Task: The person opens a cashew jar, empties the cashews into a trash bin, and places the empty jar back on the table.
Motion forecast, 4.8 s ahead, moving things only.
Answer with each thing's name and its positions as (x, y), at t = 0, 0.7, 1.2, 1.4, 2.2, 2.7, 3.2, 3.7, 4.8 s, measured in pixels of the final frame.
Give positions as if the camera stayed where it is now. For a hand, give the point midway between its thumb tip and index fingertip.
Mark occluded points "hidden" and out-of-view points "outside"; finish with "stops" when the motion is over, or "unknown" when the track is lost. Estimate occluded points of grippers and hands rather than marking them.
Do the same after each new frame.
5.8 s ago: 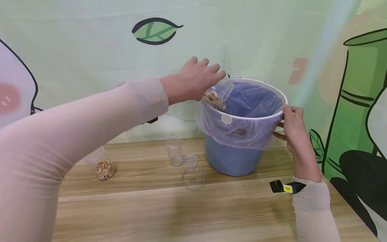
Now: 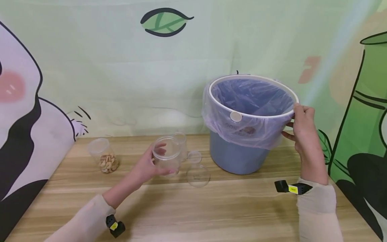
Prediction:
large clear plastic jar: (167, 157) (173, 165) (175, 164) (174, 163) (175, 163) (176, 164) (179, 160) stops
left hand: (170, 154) (172, 163) (174, 162) (175, 162) (176, 162) (172, 162) (158, 153) (151, 164) (139, 167)
right hand: (285, 108) (286, 108) (286, 108) (287, 109) (287, 109) (296, 109) (262, 123) (203, 156) (175, 175)

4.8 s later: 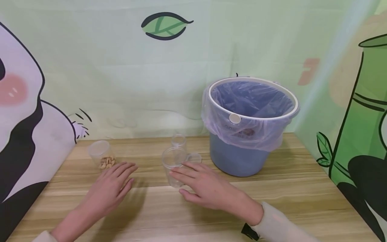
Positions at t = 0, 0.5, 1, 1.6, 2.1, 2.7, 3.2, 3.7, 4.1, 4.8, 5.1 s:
small clear cashew jar: (103, 157) (103, 157) (103, 157) (103, 157) (104, 158) (104, 158) (106, 160) (113, 160) (120, 161) (132, 170) (133, 172)
translucent cashew jar lid: (99, 148) (99, 148) (99, 148) (99, 148) (99, 148) (99, 148) (101, 150) (110, 149) (121, 150) (142, 163) (145, 164)
left hand: (139, 168) (131, 172) (111, 174) (103, 162) (108, 157) (112, 153) (114, 153) (120, 153) (128, 156) (143, 165) (145, 165)
right hand: (174, 177) (166, 179) (151, 179) (144, 176) (137, 174) (137, 169) (136, 167) (135, 167) (134, 165) (136, 160) (139, 159)

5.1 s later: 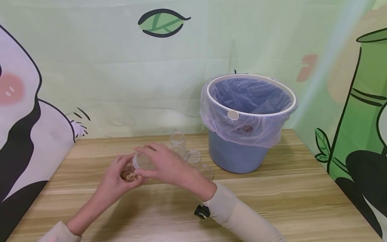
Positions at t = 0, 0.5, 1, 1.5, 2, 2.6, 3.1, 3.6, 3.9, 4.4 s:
small clear cashew jar: (132, 170) (132, 169) (132, 170) (132, 167) (133, 167) (130, 170) (131, 170) (130, 170) (127, 172) (116, 161)
translucent cashew jar lid: (143, 162) (143, 162) (145, 166) (145, 159) (144, 161) (140, 160) (143, 165) (142, 163) (139, 168) (144, 172)
left hand: (144, 163) (143, 163) (143, 164) (144, 160) (144, 161) (143, 164) (141, 163) (142, 163) (138, 165) (127, 158)
right hand: (138, 157) (140, 158) (140, 165) (141, 149) (140, 158) (135, 153) (137, 162) (137, 160) (136, 164) (140, 169)

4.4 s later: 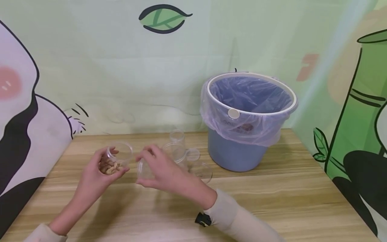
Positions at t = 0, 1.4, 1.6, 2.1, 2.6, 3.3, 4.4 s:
small clear cashew jar: (115, 159) (107, 156) (109, 156) (109, 156) (109, 155) (111, 153) (117, 150)
translucent cashew jar lid: (145, 169) (139, 179) (138, 177) (138, 176) (144, 174) stops
left hand: (126, 156) (118, 155) (119, 154) (120, 154) (119, 153) (121, 152) (128, 148)
right hand: (139, 167) (142, 175) (144, 174) (141, 170) (137, 162) (170, 143) (254, 100)

